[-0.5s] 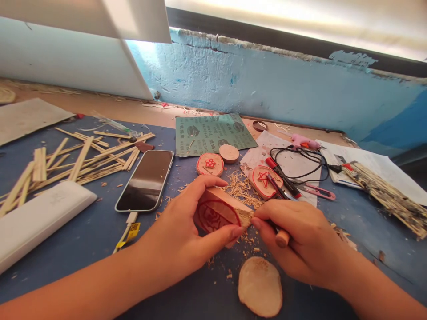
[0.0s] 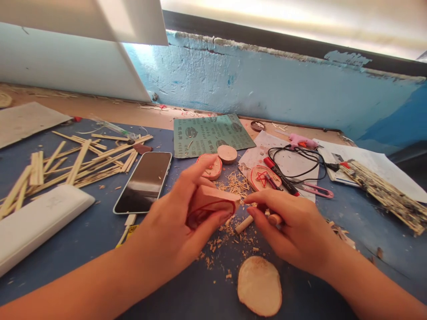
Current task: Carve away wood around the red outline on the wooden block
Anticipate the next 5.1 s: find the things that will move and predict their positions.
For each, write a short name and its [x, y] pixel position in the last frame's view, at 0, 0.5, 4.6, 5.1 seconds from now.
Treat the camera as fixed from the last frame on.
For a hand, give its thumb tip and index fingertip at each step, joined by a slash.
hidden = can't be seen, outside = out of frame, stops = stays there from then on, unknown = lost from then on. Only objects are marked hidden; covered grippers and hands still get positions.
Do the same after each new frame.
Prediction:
wooden block with red outline drawing: [213, 204] [213, 199] [208, 223] [211, 219]
large plain round wood slice: [260, 285] [259, 286] hidden [230, 242]
wooden-handled carving tool with dark blade: [272, 218] [271, 267] hidden hidden
right hand: [254, 212]/[245, 205] outside/[249, 266] [234, 250]/[217, 216] [238, 249]/[221, 217]

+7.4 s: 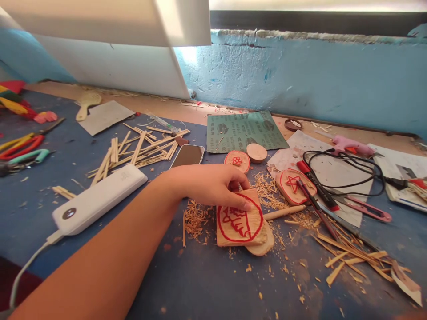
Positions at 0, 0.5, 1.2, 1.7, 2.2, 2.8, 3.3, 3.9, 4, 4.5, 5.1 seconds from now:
wooden block with red outline drawing: [240, 218] [240, 217] [246, 216] [244, 215] [247, 218] [248, 220] [253, 217] [252, 215] [250, 215] [254, 219] [251, 220]
wooden-handled carving tool with dark blade: hidden hidden [343, 249] [327, 229] [325, 230] [315, 218] [335, 230] [293, 189] [293, 187] [320, 213] [316, 210]
left hand: [257, 213]/[248, 204] [255, 211]/[248, 201] [273, 214]/[257, 202] [278, 215]/[250, 201] [283, 220]/[250, 206] [281, 217]/[251, 207] [286, 198]/[256, 202] [277, 188]/[258, 201] [273, 187]/[256, 200] [285, 191]/[258, 202] [279, 188]/[258, 201]

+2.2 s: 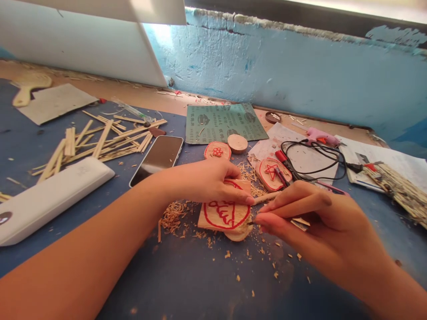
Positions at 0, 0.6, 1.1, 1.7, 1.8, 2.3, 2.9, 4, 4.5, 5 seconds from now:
wooden-handled carving tool with dark blade: [292, 209] [284, 198] [299, 207] [267, 174] [266, 172] [287, 192] [285, 191] [279, 188] [293, 199] [284, 189]
left hand: [259, 205]/[229, 196] [256, 203]/[229, 197] [262, 185]/[234, 192] [254, 176]/[237, 190] [251, 176]/[235, 190] [261, 178]/[237, 192] [256, 176]/[238, 191] [254, 173]/[239, 186] stops
right hand: [263, 222]/[281, 227] [262, 209]/[276, 170] [270, 200]/[296, 176] [260, 173]/[259, 161] [260, 170]/[257, 156] [266, 183]/[273, 175] [266, 180]/[271, 176] [263, 181]/[267, 173] [273, 180]/[286, 182] [267, 178]/[277, 173]

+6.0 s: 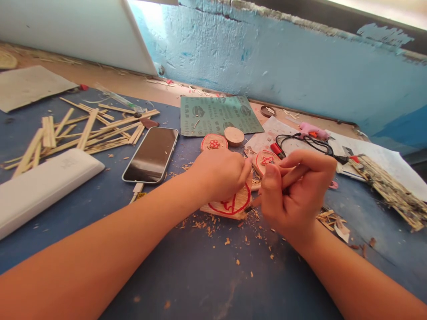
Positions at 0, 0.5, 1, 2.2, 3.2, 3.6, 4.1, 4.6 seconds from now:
wooden-handled carving tool with dark blade: [283, 182] [273, 173] [288, 183] [264, 172] [285, 196] [273, 181] [293, 194] [279, 178]
left hand: [251, 161]/[237, 175] [251, 164]/[237, 176] [252, 162]/[236, 176] [242, 179]/[240, 180] [249, 167]/[237, 172] [248, 173]/[239, 176] [249, 168]/[239, 174] [246, 171]/[242, 172]
right hand: [265, 172]/[281, 167] [256, 168]/[263, 160] [270, 170]/[288, 168] [249, 173]/[253, 158] [257, 183]/[265, 204] [255, 173]/[260, 165] [272, 179]/[287, 175] [259, 170]/[266, 162]

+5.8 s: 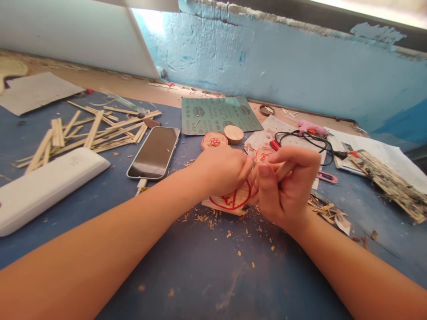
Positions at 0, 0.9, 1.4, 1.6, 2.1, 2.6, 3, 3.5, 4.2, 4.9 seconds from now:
wooden block with red outline drawing: [228, 193] [227, 194] [225, 175] [224, 167] [226, 173] [226, 173] [227, 175] stops
wooden-handled carving tool with dark blade: hidden [273, 170] [291, 170] [286, 152] [262, 159] [267, 163] [272, 167] [279, 174] [279, 178] [276, 168]
left hand: [248, 169]/[241, 172] [253, 164]/[239, 176] [247, 139]/[227, 158] [239, 132]/[222, 153] [243, 136]/[232, 157] [245, 139]/[237, 154] [246, 143]/[236, 157] [248, 144]/[240, 154] [248, 147]/[238, 158] [245, 149]/[238, 158]

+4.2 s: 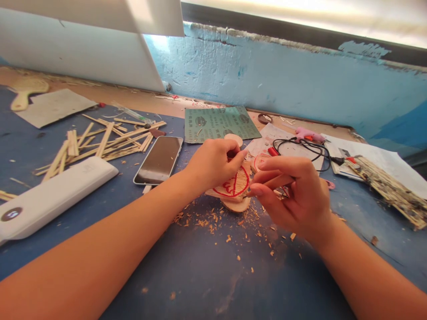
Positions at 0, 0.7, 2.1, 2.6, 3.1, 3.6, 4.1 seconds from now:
wooden-handled carving tool with dark blade: [272, 184] [270, 174] [265, 181] [263, 183] [268, 171] [257, 162] [259, 158]
right hand: [253, 189]/[259, 169] [255, 173]/[259, 156] [263, 181]/[248, 150] [269, 173]/[254, 163] [262, 171]/[259, 172] [254, 178]/[248, 178] [261, 165]/[262, 163]

